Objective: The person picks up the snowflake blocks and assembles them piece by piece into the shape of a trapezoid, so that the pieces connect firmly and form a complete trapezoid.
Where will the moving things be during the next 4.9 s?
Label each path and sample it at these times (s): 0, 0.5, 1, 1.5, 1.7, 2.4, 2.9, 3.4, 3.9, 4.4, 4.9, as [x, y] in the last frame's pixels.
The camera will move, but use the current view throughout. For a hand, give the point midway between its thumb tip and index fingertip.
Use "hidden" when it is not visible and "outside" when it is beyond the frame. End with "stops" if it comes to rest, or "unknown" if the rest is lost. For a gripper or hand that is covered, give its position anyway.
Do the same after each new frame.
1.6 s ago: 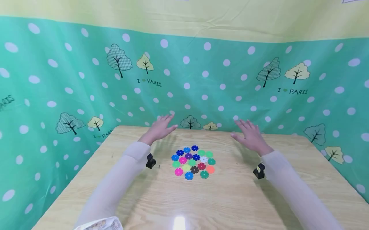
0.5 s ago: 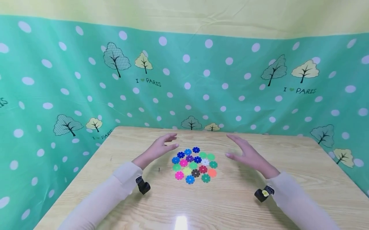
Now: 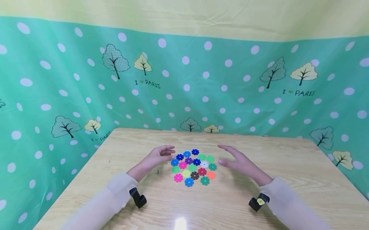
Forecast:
light blue snowflake block: [175, 162] [175, 162] [175, 162] [175, 162] [175, 162] [175, 162] [175, 163] [174, 163] [174, 163] [173, 161] [175, 154]
left hand: [171, 153] [170, 157] [170, 161] [170, 162] [170, 162] [171, 163] [172, 163] [172, 164] [173, 165] [173, 163] [174, 156]
right hand: [217, 154] [212, 161] [211, 165] [212, 166] [211, 167] [210, 168] [210, 168] [211, 169] [211, 169] [213, 167] [215, 164]

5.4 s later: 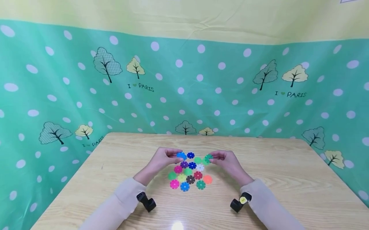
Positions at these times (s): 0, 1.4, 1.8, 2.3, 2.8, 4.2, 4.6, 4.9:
dark green snowflake block: [209, 158] [204, 152] [203, 153] [203, 154] [203, 154] [206, 152] [209, 154] [210, 154]
light blue snowflake block: [181, 155] [194, 152] [194, 152] [195, 153] [196, 154] [199, 151] [201, 154] [203, 154]
left hand: [180, 156] [194, 153] [195, 153] [195, 153] [196, 154] [180, 158] [170, 171] [170, 175]

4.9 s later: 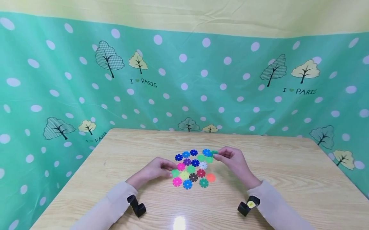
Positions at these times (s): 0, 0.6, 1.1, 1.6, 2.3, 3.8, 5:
light green snowflake block: [175, 173] [175, 173] [173, 171] [175, 163] [195, 152] [200, 149] [204, 154]
left hand: [172, 173] [172, 175] [171, 172] [173, 164] [192, 152] [196, 151] [200, 153]

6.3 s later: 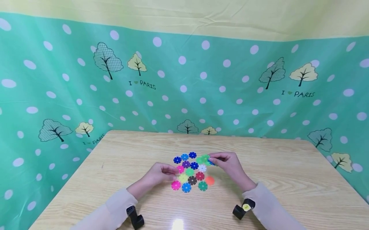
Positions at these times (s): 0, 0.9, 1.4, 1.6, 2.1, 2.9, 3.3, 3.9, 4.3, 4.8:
pink snowflake block: [176, 185] [176, 186] [175, 181] [175, 180] [178, 175] [195, 156] [198, 154] [201, 154] stops
left hand: [175, 176] [174, 186] [174, 182] [173, 181] [176, 177] [191, 155] [195, 153] [198, 152] stops

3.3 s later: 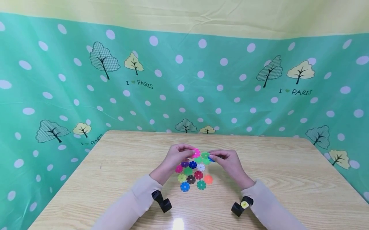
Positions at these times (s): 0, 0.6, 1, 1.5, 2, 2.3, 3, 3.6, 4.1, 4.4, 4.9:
dark blue snowflake block: [176, 159] [176, 159] [176, 159] [176, 159] [176, 159] [176, 159] [176, 159] [175, 160] [173, 161] [171, 159] [180, 153]
left hand: [193, 152] [196, 151] [197, 153] [197, 153] [181, 151] [172, 149] [173, 158] [173, 159] [173, 162] [171, 161] [177, 154]

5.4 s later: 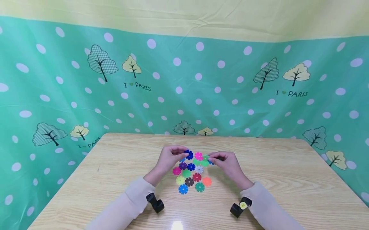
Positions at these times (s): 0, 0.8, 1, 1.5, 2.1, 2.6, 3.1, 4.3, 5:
dark green snowflake block: hidden hidden hidden hidden [218, 171] [223, 176] [225, 181] [221, 182] [220, 182]
light blue snowflake block: [211, 162] [213, 162] [213, 162] [213, 161] [215, 168] [218, 172] [221, 175] [218, 176] [217, 176]
light green snowflake block: [206, 158] [207, 157] [207, 157] [207, 157] [208, 161] [212, 168] stops
pink snowflake block: [199, 156] [200, 157] [200, 156] [200, 155] [203, 157] [208, 162] stops
dark blue snowflake block: [188, 153] [193, 154] [193, 154] [194, 154] [197, 153] [203, 157] [205, 158] [206, 156] [207, 156]
left hand: [186, 153] [191, 154] [191, 154] [192, 153] [194, 151] [200, 155] [192, 158] [175, 172] [173, 167]

